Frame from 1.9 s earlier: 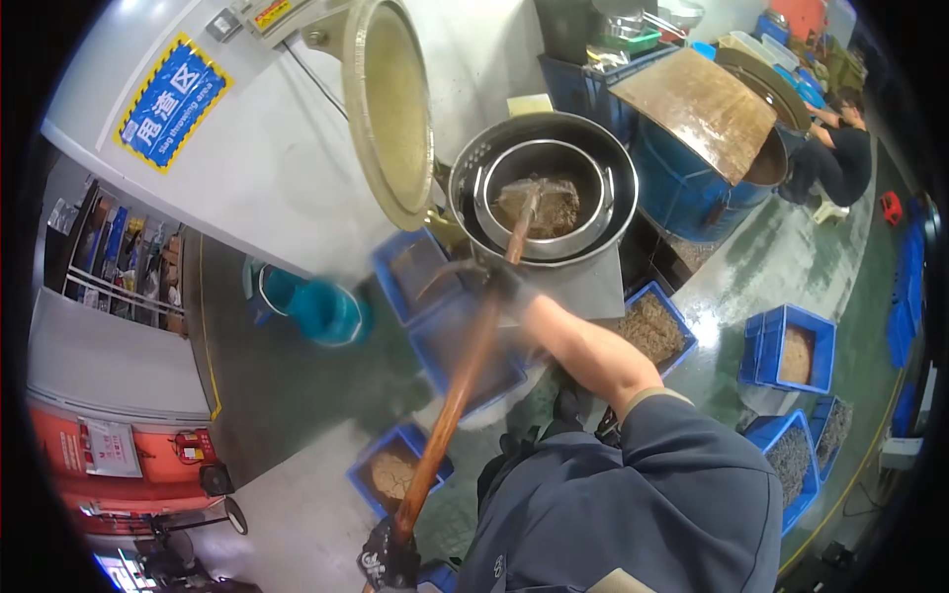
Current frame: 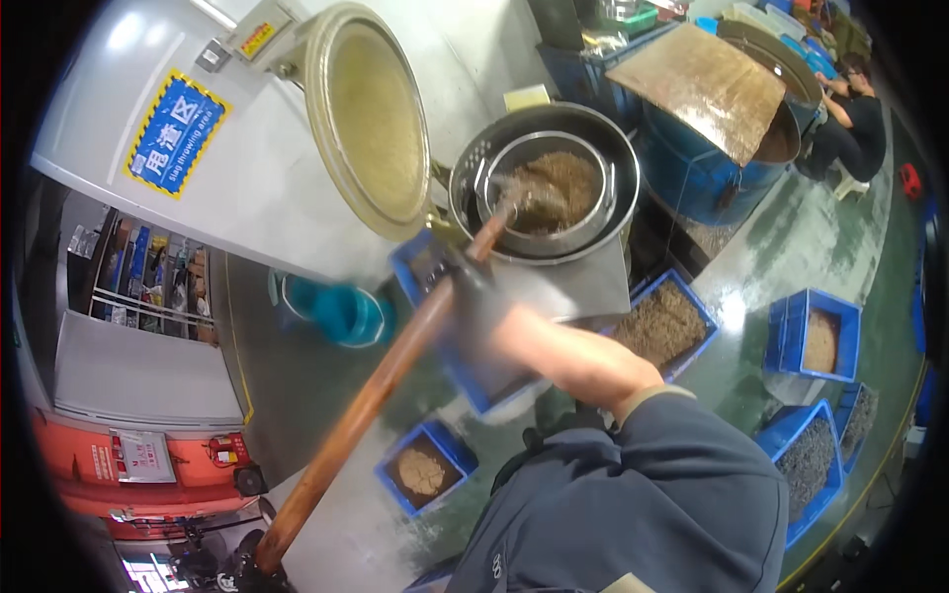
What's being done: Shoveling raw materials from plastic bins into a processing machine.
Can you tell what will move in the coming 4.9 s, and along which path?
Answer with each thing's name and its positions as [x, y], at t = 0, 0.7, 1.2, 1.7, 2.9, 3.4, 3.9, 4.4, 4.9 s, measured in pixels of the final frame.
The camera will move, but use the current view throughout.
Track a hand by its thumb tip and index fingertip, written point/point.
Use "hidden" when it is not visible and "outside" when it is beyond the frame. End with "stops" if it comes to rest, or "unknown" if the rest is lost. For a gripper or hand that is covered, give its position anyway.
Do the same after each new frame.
long wooden-handled shovel: [426, 323] [501, 373] [534, 408] [626, 321] [572, 479] [562, 449] [560, 429] [562, 431] [602, 404]
left hand: [260, 550]/[263, 542] [374, 519]/[374, 513] [405, 424]/[406, 415] [643, 318]/[637, 310] [470, 576]/[481, 562] [450, 527]/[456, 513] [434, 543]/[425, 545] [441, 528]/[435, 525] [465, 503]/[466, 514]
right hand: [451, 256]/[447, 265] [523, 334]/[506, 340] [588, 379]/[583, 381] [614, 339]/[628, 311] [574, 428]/[580, 427] [570, 429]/[570, 421] [547, 419]/[539, 426] [582, 410]/[568, 416] [629, 370]/[618, 374]

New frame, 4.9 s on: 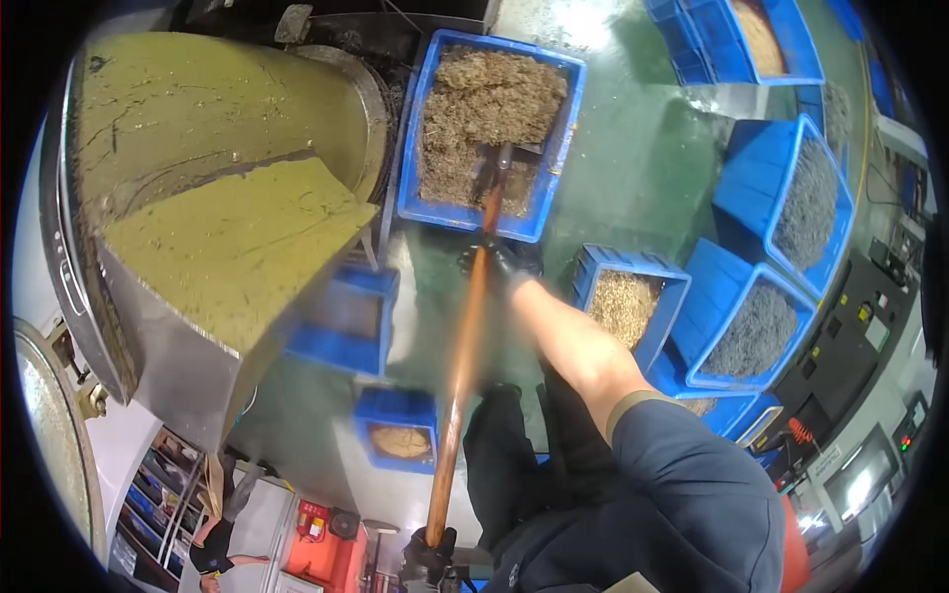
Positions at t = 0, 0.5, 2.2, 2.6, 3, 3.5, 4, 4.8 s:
long wooden-handled shovel: [472, 311] [490, 295] [477, 339] [438, 440] [378, 548] [349, 578] outside [206, 549]
left hand: [427, 533]/[436, 542] [454, 510]/[451, 516] [430, 542]/[442, 537] [404, 591]/[403, 587] outside outside outside outside
right hand: [473, 233]/[465, 247] [485, 230]/[483, 236] [470, 303]/[470, 306] [438, 361]/[443, 372] [400, 411]/[407, 431] [370, 402]/[380, 422] [261, 475]/[268, 498] [119, 419]/[131, 426]

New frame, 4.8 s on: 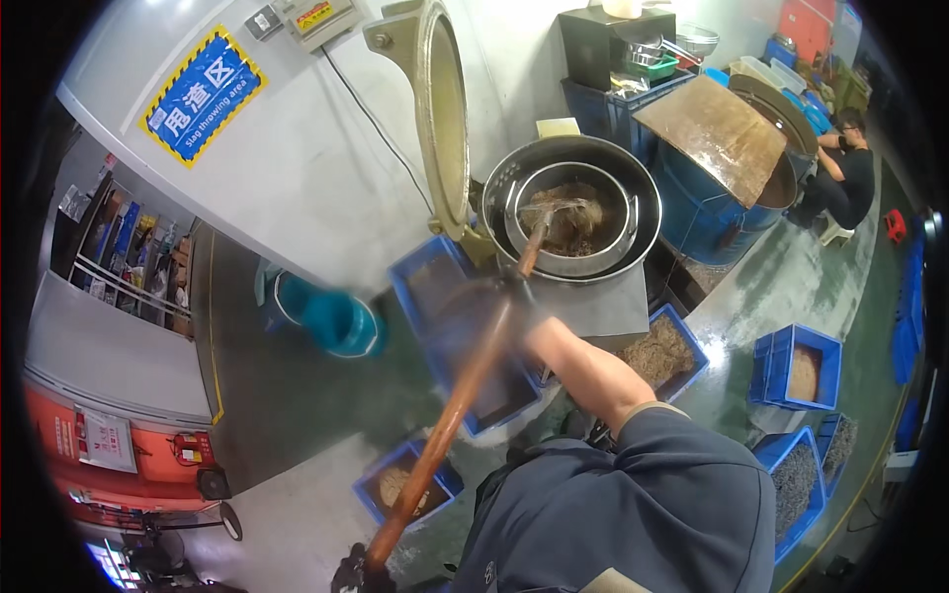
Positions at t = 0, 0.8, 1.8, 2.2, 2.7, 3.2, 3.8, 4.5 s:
long wooden-handled shovel: [486, 351] [489, 320] [461, 310] [517, 367] [542, 421] [716, 319] [736, 303] [581, 368]
left hand: [374, 561]/[369, 555] [358, 520]/[356, 513] [217, 574]/[201, 566] [275, 528]/[271, 515] [388, 418]/[399, 402] [752, 272]/[758, 272] [782, 250]/[780, 247] [635, 425]/[637, 416]
right hand: [487, 260]/[490, 272] [516, 234]/[506, 242] [478, 262]/[471, 271] [584, 327]/[562, 324] [592, 396]/[587, 398] [679, 329]/[679, 328] [710, 301]/[711, 299] [599, 391]/[614, 380]

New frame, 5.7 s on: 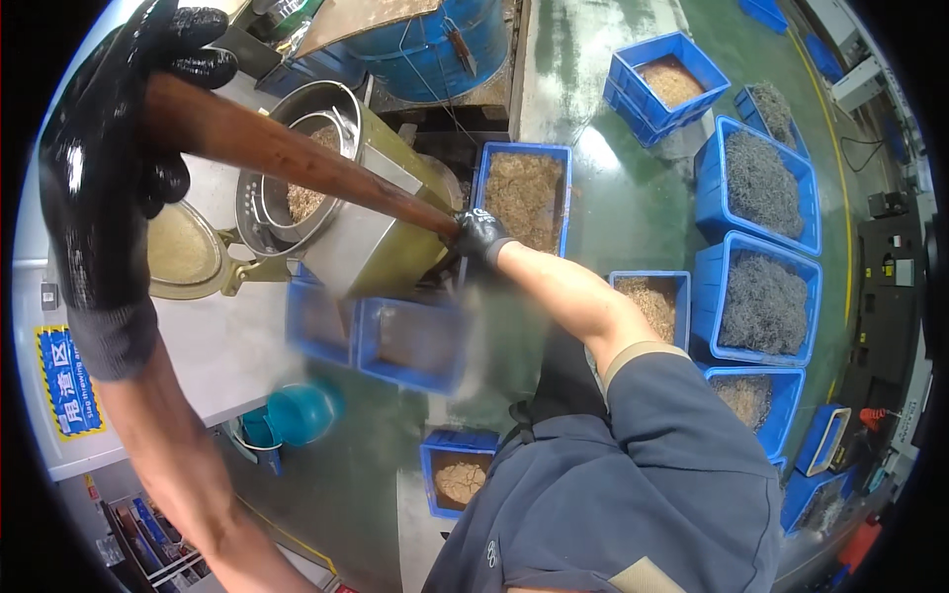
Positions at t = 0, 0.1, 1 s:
long wooden-handled shovel: [389, 199] [381, 224] [449, 392]
left hand: [151, 106]/[174, 52] [151, 154]/[150, 72] [400, 524]/[403, 513]
right hand: [447, 244]/[452, 237] [447, 251]/[451, 244] [453, 353]/[451, 365]

